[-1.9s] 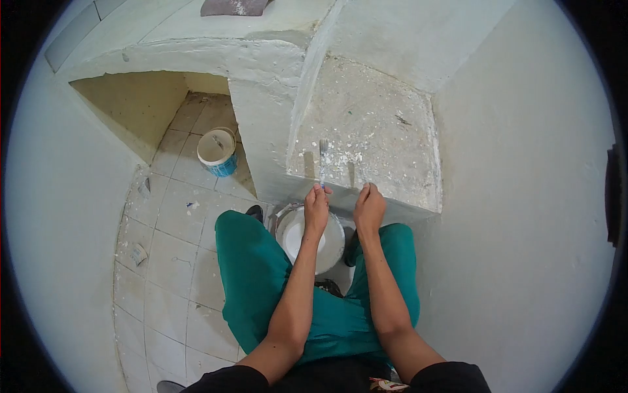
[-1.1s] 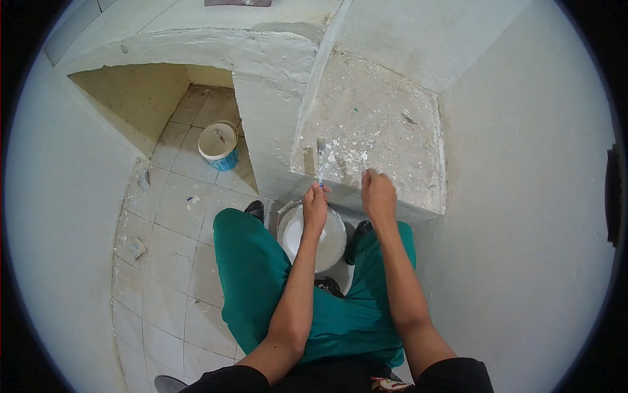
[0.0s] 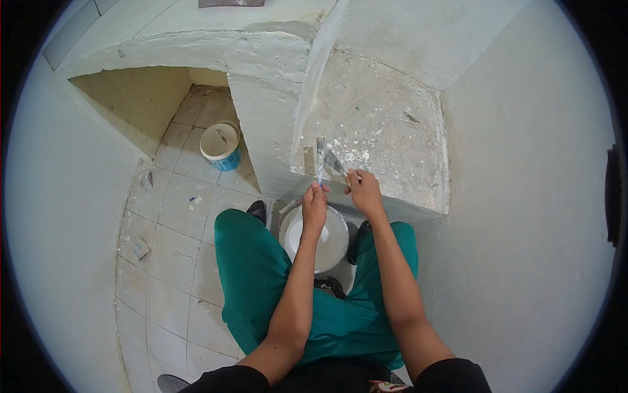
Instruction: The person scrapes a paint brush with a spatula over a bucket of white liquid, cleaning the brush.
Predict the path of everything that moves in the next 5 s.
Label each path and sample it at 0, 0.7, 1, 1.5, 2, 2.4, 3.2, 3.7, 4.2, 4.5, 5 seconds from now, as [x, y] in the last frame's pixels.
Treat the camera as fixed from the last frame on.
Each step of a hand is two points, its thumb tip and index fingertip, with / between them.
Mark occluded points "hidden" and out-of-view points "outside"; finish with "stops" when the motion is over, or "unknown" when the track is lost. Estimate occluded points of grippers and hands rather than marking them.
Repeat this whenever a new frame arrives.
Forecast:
metal spatula with wooden handle: [342, 171] [341, 153] [373, 142] [375, 141] [357, 139] [335, 131] [353, 141] [338, 133] [327, 135] [356, 135] [372, 138]
right hand: [352, 170]/[350, 181] [346, 145]/[355, 145] [373, 134]/[377, 128] [376, 132]/[381, 128] [358, 132]/[368, 136] [337, 126]/[346, 132] [356, 139]/[363, 134] [344, 125]/[351, 130] [328, 130]/[337, 136] [358, 128]/[363, 126] [371, 134]/[378, 130]

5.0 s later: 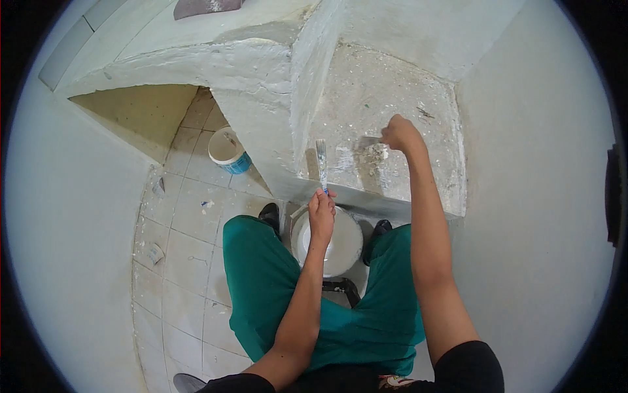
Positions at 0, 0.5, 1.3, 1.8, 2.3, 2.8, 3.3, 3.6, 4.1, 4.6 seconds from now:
paint brush: [322, 166] [328, 164] [336, 171] [337, 176] [334, 182] [358, 186] [363, 188] [363, 189] [373, 189] [368, 185]
metal spatula with wooden handle: [382, 140] [395, 144] [380, 191] [362, 193] [395, 189] [413, 204] [415, 213] [437, 206] [429, 214] [438, 218]
left hand: [319, 188]/[333, 195] [324, 187]/[337, 195] [331, 194]/[344, 204] [329, 200]/[343, 209] [326, 205]/[339, 215] [349, 206]/[359, 218] [352, 208]/[361, 220] [352, 209]/[361, 220] [363, 209]/[370, 219] [358, 206]/[367, 218]
right hand: [380, 135]/[388, 131] [399, 139]/[403, 138] [382, 201]/[385, 197] [371, 190]/[359, 203] [400, 195]/[395, 196] [409, 214]/[410, 213] [412, 222]/[413, 222] [437, 212]/[427, 218] [430, 215]/[421, 228] [442, 221]/[434, 231]

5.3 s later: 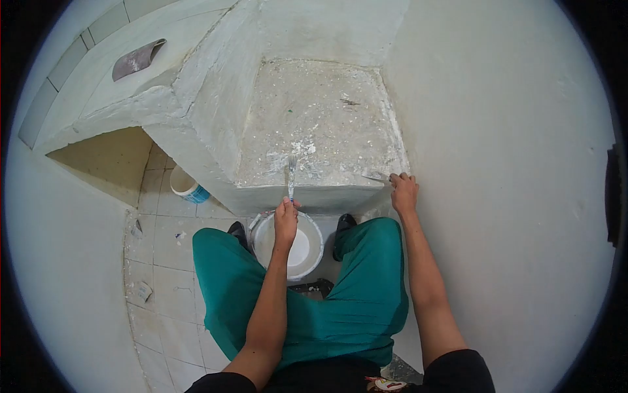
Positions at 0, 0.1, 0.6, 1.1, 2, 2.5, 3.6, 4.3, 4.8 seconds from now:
paint brush: [291, 180] [291, 180] [277, 175] [277, 175] [279, 180] [288, 184] [285, 180] stops
metal spatula with wooden handle: [389, 180] [383, 176] [333, 143] [331, 155] [361, 162] [343, 164] [341, 179] [362, 178] [343, 194]
left hand: [286, 197]/[297, 206] [285, 197]/[296, 205] [273, 194]/[285, 201] [273, 195]/[286, 202] [274, 199]/[287, 207] [282, 203]/[293, 212] [280, 200]/[293, 208] stops
right hand: [397, 190]/[393, 181] [391, 186]/[388, 177] [343, 147]/[337, 139] [343, 165]/[336, 152] [364, 172]/[367, 161] [346, 172]/[348, 162] [350, 178]/[344, 186] [367, 179]/[368, 182] [346, 206]/[349, 203]

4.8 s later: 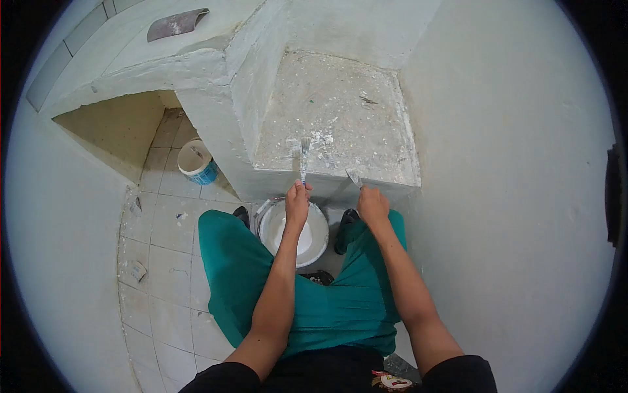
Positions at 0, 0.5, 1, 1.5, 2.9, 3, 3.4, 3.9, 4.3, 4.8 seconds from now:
metal spatula with wooden handle: [360, 185] [376, 186] [391, 182] [370, 144] [357, 159] [361, 149] [376, 159] [357, 165] [356, 145] [357, 168]
right hand: [362, 197]/[364, 194] [380, 195]/[382, 190] [395, 192]/[395, 185] [377, 153]/[374, 145] [369, 168]/[367, 155] [368, 166]/[364, 154] [383, 170]/[382, 159] [363, 172]/[363, 170] [363, 162]/[362, 147] [360, 178]/[359, 166]

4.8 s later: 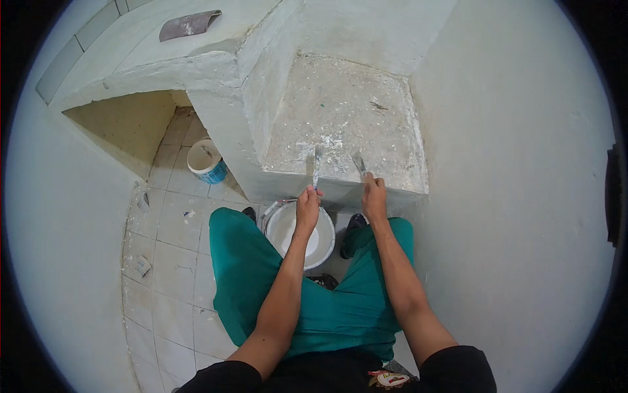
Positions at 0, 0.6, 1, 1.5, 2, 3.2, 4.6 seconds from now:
metal spatula with wooden handle: [365, 174] [354, 186] [346, 179] [342, 172] [355, 165] [334, 172] [363, 154]
right hand: [368, 184]/[368, 172] [355, 193]/[358, 192] [347, 182]/[351, 183] [346, 177]/[351, 171] [352, 187]/[357, 167] [330, 178]/[335, 180] [363, 170]/[367, 156]

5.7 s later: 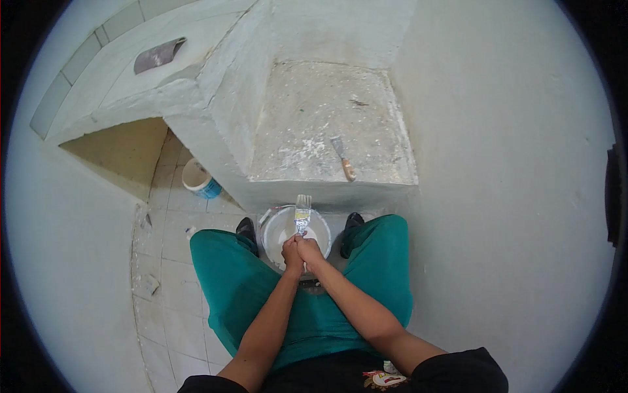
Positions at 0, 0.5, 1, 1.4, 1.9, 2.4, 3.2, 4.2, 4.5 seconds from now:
paint brush: [302, 218] [300, 235] [301, 239] [301, 237] [304, 239] [302, 236] [301, 238] [306, 231] [314, 232]
left hand: [300, 235]/[306, 232] [287, 243]/[292, 247] [297, 234]/[292, 236] [299, 237]/[294, 236] [303, 238]/[300, 243] [303, 236]/[299, 237] [305, 242]/[299, 249] [309, 236]/[304, 240] [316, 239]/[307, 245]
right hand: [297, 236]/[301, 239] [297, 246]/[295, 247] [289, 252]/[295, 254] [294, 246]/[295, 247] [300, 252]/[302, 253] [296, 250]/[298, 250] [301, 245]/[308, 244] [310, 237]/[310, 242] [313, 243]/[310, 247]

